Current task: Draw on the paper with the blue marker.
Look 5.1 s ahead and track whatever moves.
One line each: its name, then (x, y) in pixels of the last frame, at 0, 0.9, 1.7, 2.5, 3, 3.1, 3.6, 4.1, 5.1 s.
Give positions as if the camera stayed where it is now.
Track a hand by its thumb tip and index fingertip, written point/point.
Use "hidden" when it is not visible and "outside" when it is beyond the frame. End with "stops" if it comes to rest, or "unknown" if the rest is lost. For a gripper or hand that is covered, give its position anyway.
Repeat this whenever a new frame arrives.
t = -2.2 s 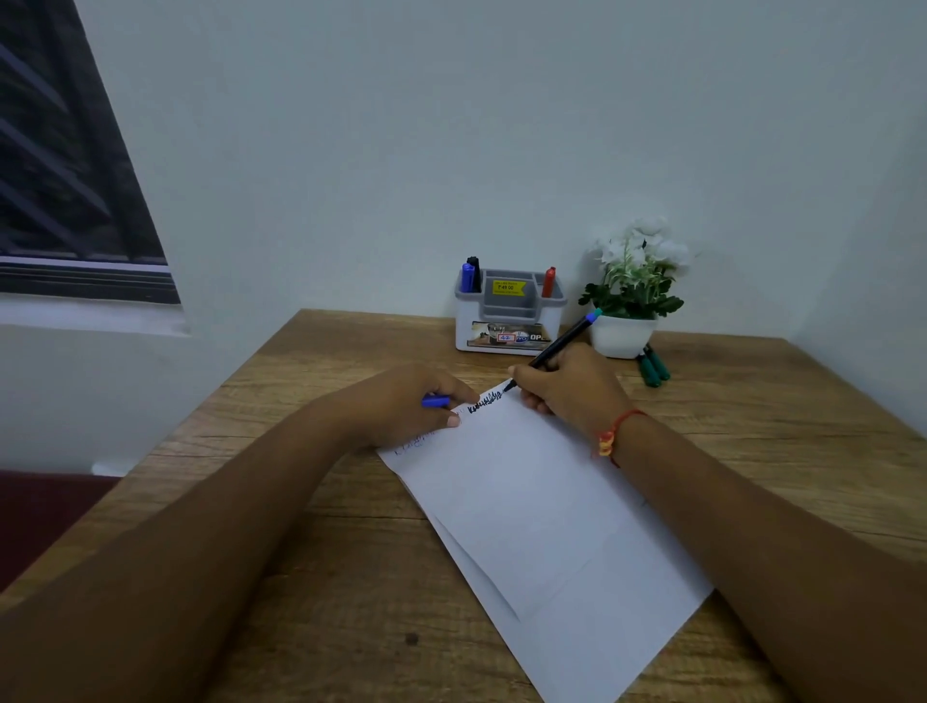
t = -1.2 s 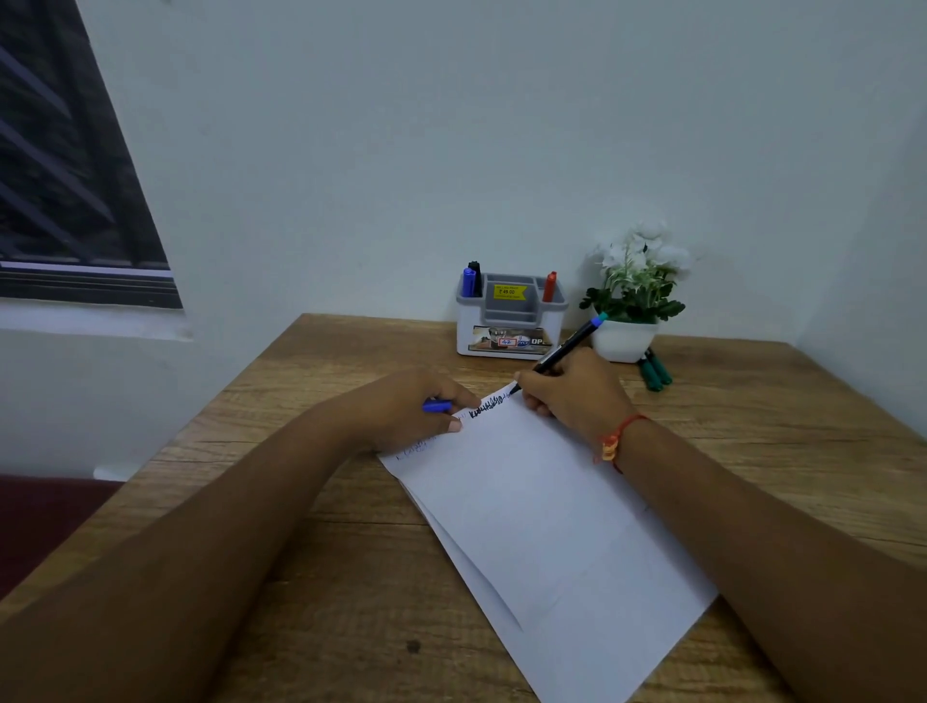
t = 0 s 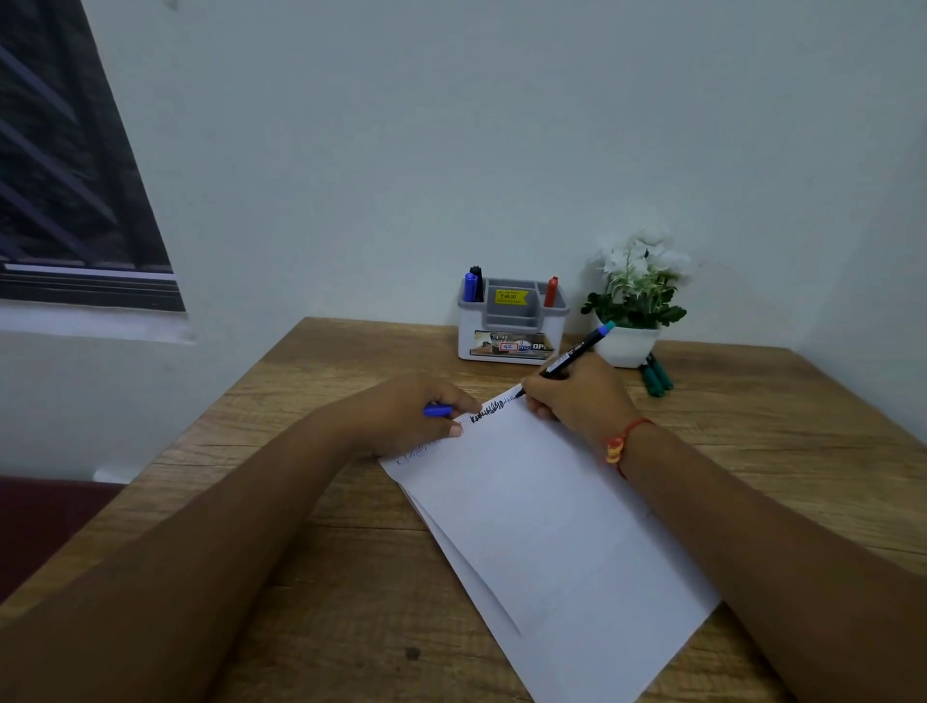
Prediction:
black marker with blue ends: (566, 359) (568, 361) (570, 360) (572, 361) (575, 359) (579, 360) (570, 353) (539, 355) (523, 369)
blue marker cap: (439, 412) (438, 411) (438, 411) (438, 411) (438, 410) (437, 411) (431, 384) (425, 356) (463, 375)
left hand: (462, 425)/(483, 403) (462, 426)/(484, 403) (462, 425)/(484, 402) (461, 425)/(483, 402) (460, 425)/(482, 403) (461, 425)/(483, 402) (457, 392)/(458, 362) (448, 364)/(444, 322) (480, 384)/(491, 353)
right hand: (531, 383)/(534, 405) (536, 384)/(535, 399) (537, 381)/(537, 400) (543, 382)/(539, 403) (545, 379)/(542, 396) (541, 374)/(537, 380) (540, 347)/(540, 345) (533, 346)/(513, 344) (520, 349)/(504, 370)

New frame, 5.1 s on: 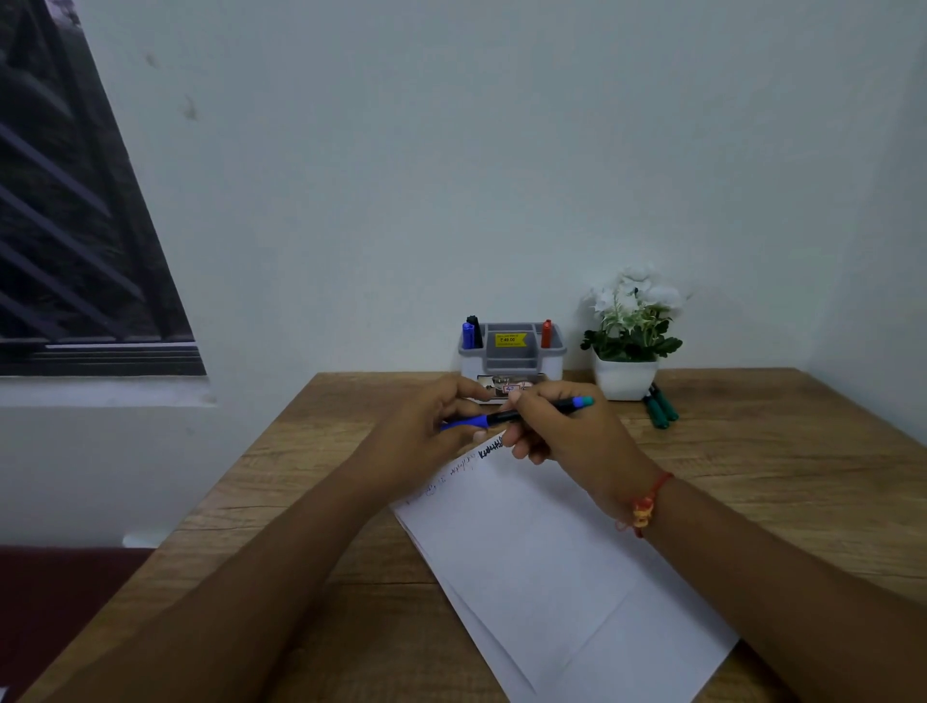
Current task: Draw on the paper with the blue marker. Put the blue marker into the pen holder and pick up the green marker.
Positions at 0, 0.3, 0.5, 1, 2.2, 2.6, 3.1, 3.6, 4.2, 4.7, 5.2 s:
black marker with blue ends: (521, 413) (524, 413) (526, 401) (563, 352) (559, 303) (553, 318) (557, 337) stops
blue marker cap: (463, 423) (473, 424) (476, 415) (555, 407) (570, 290) (555, 306) (557, 331) stops
black marker with green ends: (653, 410) (653, 410) (653, 410) (653, 410) (653, 410) (653, 410) (653, 410) (653, 410) (657, 402) (671, 409) (690, 391)
green marker cap: (658, 419) (658, 419) (658, 419) (658, 419) (658, 419) (658, 419) (658, 419) (658, 419) (664, 409) (679, 416) (694, 392)
left hand: (481, 431)/(488, 400) (476, 432)/(487, 406) (480, 422)/(486, 391) (480, 414)/(448, 359) (460, 405)/(441, 365) (459, 406)/(443, 367) (461, 408)/(444, 369) (470, 416)/(459, 378) (472, 423)/(466, 394) stops
right hand: (515, 395)/(502, 417) (507, 397)/(496, 424) (504, 386)/(493, 409) (556, 364)/(549, 382) (569, 300)/(574, 288) (573, 305)/(569, 289) (574, 325)/(576, 303) (656, 393)/(678, 402) (670, 418)/(678, 424) (679, 425)/(701, 426) (698, 398)/(715, 397)

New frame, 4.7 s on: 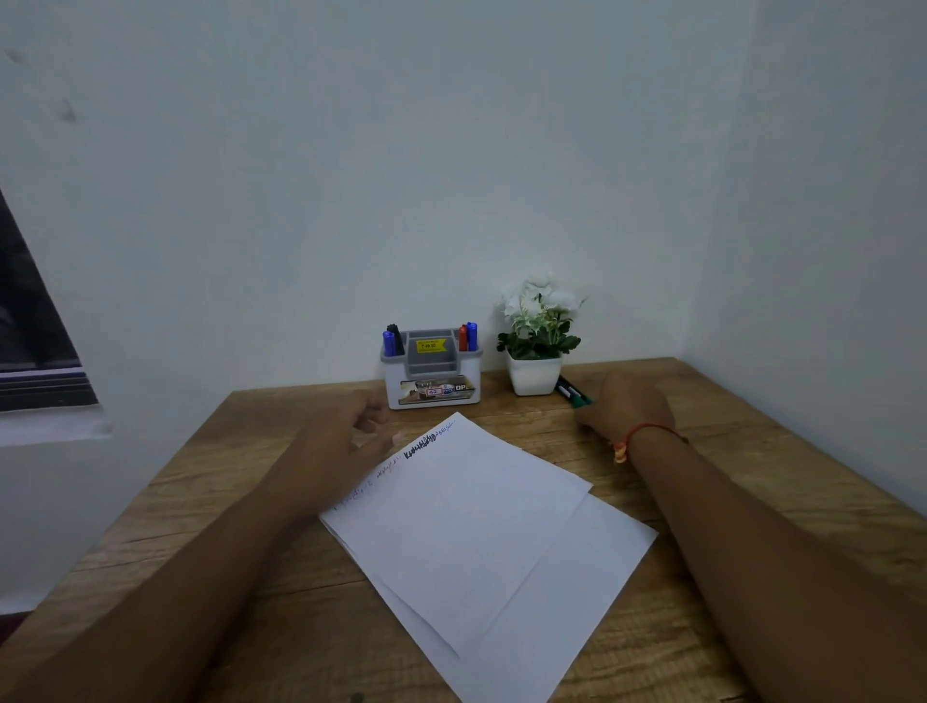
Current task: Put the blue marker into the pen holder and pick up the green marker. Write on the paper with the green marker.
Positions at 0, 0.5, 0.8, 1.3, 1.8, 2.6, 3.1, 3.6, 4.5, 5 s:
black marker with green ends: (575, 399) (589, 382) (586, 360) (486, 387) (433, 423) (466, 416) (420, 489) (403, 537) (387, 462) (383, 462)
green marker cap: (581, 404) (591, 382) (591, 330) (460, 375) (423, 419) (376, 435) (380, 445) (372, 450) stops
left hand: (397, 430)/(390, 399) (396, 430)/(390, 402) (395, 430)/(387, 398) (409, 406)/(407, 405) (415, 413)/(416, 414) (372, 438)/(361, 435) (377, 448)/(364, 438) (349, 503)/(358, 483) (337, 512)/(361, 482) (336, 515)/(362, 483)
right hand: (582, 412)/(599, 412) (595, 387)/(608, 385) (587, 339)/(589, 325) (458, 385)/(455, 388) (420, 421)/(414, 422) (455, 410)/(438, 415) (408, 468)/(399, 465) (387, 509)/(376, 495) (356, 498)/(366, 515) (342, 501)/(369, 513)

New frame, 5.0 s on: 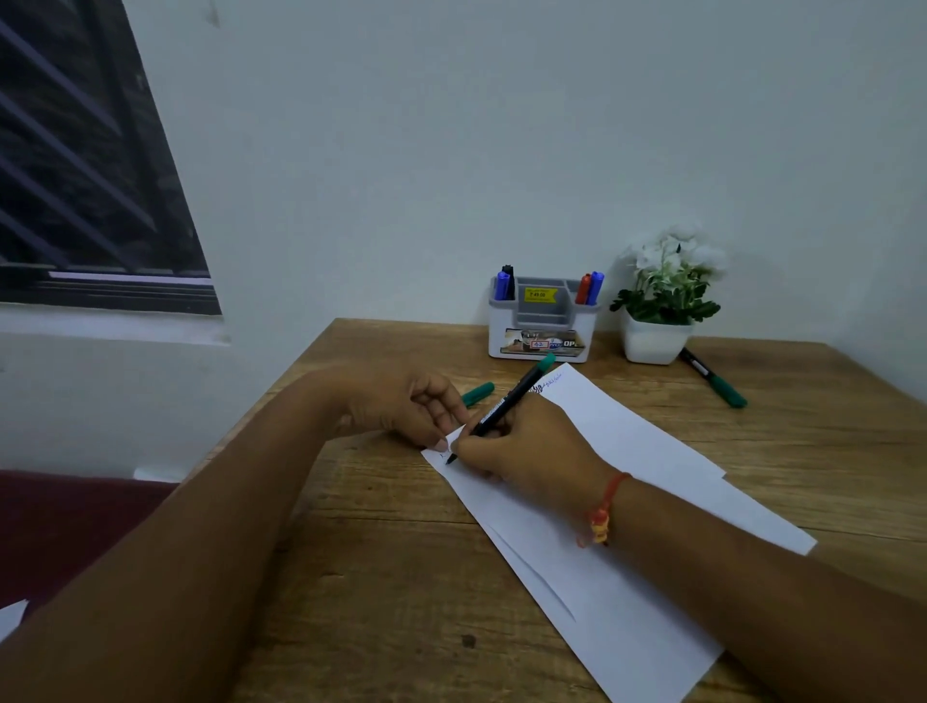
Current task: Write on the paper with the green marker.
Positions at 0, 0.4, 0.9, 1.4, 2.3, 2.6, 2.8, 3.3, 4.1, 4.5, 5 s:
black marker with green ends: (503, 407) (500, 404) (503, 402) (521, 404) (512, 400) (514, 397) (515, 399) (517, 399) (527, 407) stops
right hand: (451, 439)/(479, 456) (445, 436)/(472, 454) (456, 435)/(487, 452) (474, 432)/(480, 441) (468, 434)/(496, 451) (463, 434)/(491, 448) (466, 434)/(498, 446) (470, 431)/(494, 443) (480, 429)/(501, 441) (485, 426)/(501, 447) (488, 425)/(506, 443)

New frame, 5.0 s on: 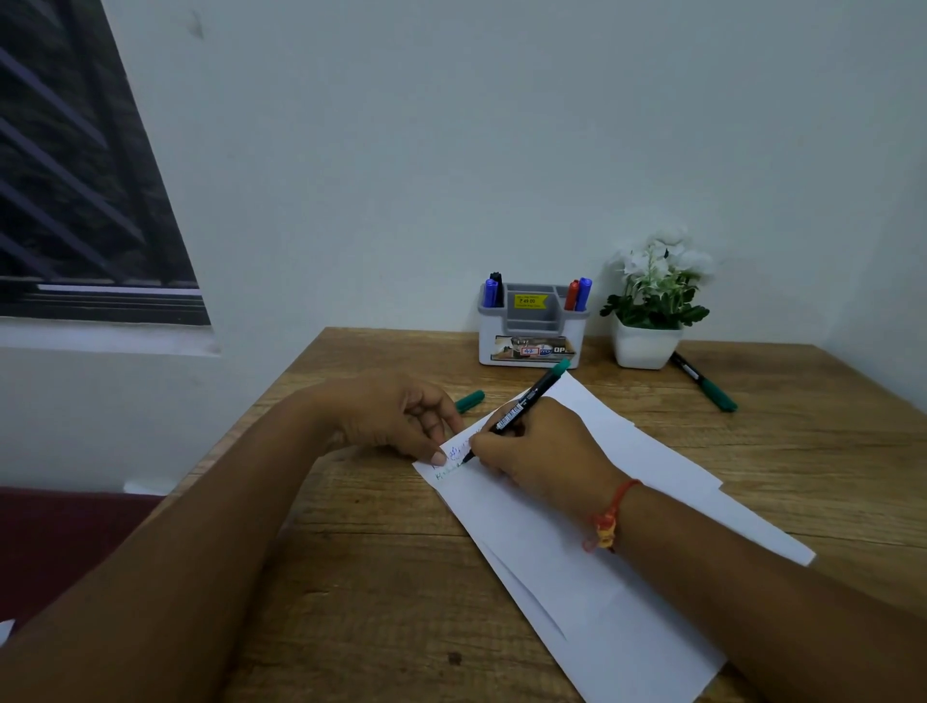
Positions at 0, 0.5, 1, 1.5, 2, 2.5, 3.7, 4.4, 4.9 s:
black marker with green ends: (517, 410) (522, 416) (525, 413) (526, 410) (537, 395) (559, 380) (555, 359) (538, 365) (541, 345)
green marker cap: (469, 401) (469, 401) (469, 401) (469, 401) (469, 401) (471, 402) (475, 362) (481, 368) (493, 350)
left hand: (441, 462)/(462, 434) (443, 462)/(462, 432) (441, 462)/(463, 432) (442, 461)/(463, 432) (443, 462)/(462, 434) (472, 394)/(468, 373) (473, 370)/(483, 358) (490, 377)/(502, 369) (493, 356)/(505, 344)
right hand: (477, 435)/(495, 453) (476, 436)/(488, 448) (482, 432)/(499, 449) (487, 434)/(498, 453) (496, 415)/(495, 434) (530, 374)/(508, 389) (553, 340)/(523, 346) (537, 348)/(525, 358) (542, 337)/(523, 346)

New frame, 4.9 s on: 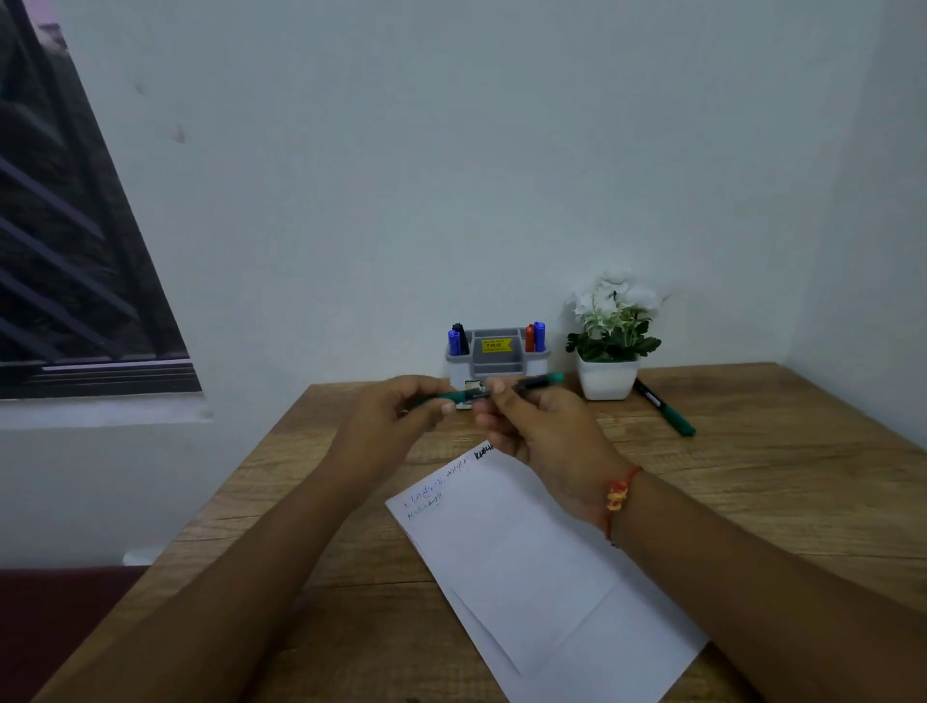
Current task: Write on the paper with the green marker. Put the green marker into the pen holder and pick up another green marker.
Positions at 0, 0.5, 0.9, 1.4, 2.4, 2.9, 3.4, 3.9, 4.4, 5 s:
black marker with green ends: (495, 388) (439, 286) (454, 316) (462, 338) stops
green marker cap: (449, 397) (406, 280) (441, 297) (460, 328) stops
black marker with green ends: (663, 407) (663, 407) (663, 407) (663, 407) (652, 328) (549, 358) (518, 361) (488, 401) (499, 401) (455, 425)
left hand: (450, 403)/(458, 391) (418, 286)/(409, 268) (439, 300)/(438, 288) (435, 344)/(438, 328) (447, 416)/(453, 415) (457, 398)/(457, 380) (476, 387)/(487, 389) (472, 389)/(480, 405) (454, 391)/(457, 390) (433, 441)/(442, 434)
right hand: (492, 381)/(478, 390) (477, 414)/(484, 419) (472, 417)/(481, 413) (490, 399)/(504, 406) (648, 367)/(648, 360) (554, 363)/(560, 322) (520, 368)/(511, 352) (485, 403)/(492, 411) (493, 399)/(490, 382) (501, 425)/(478, 419)

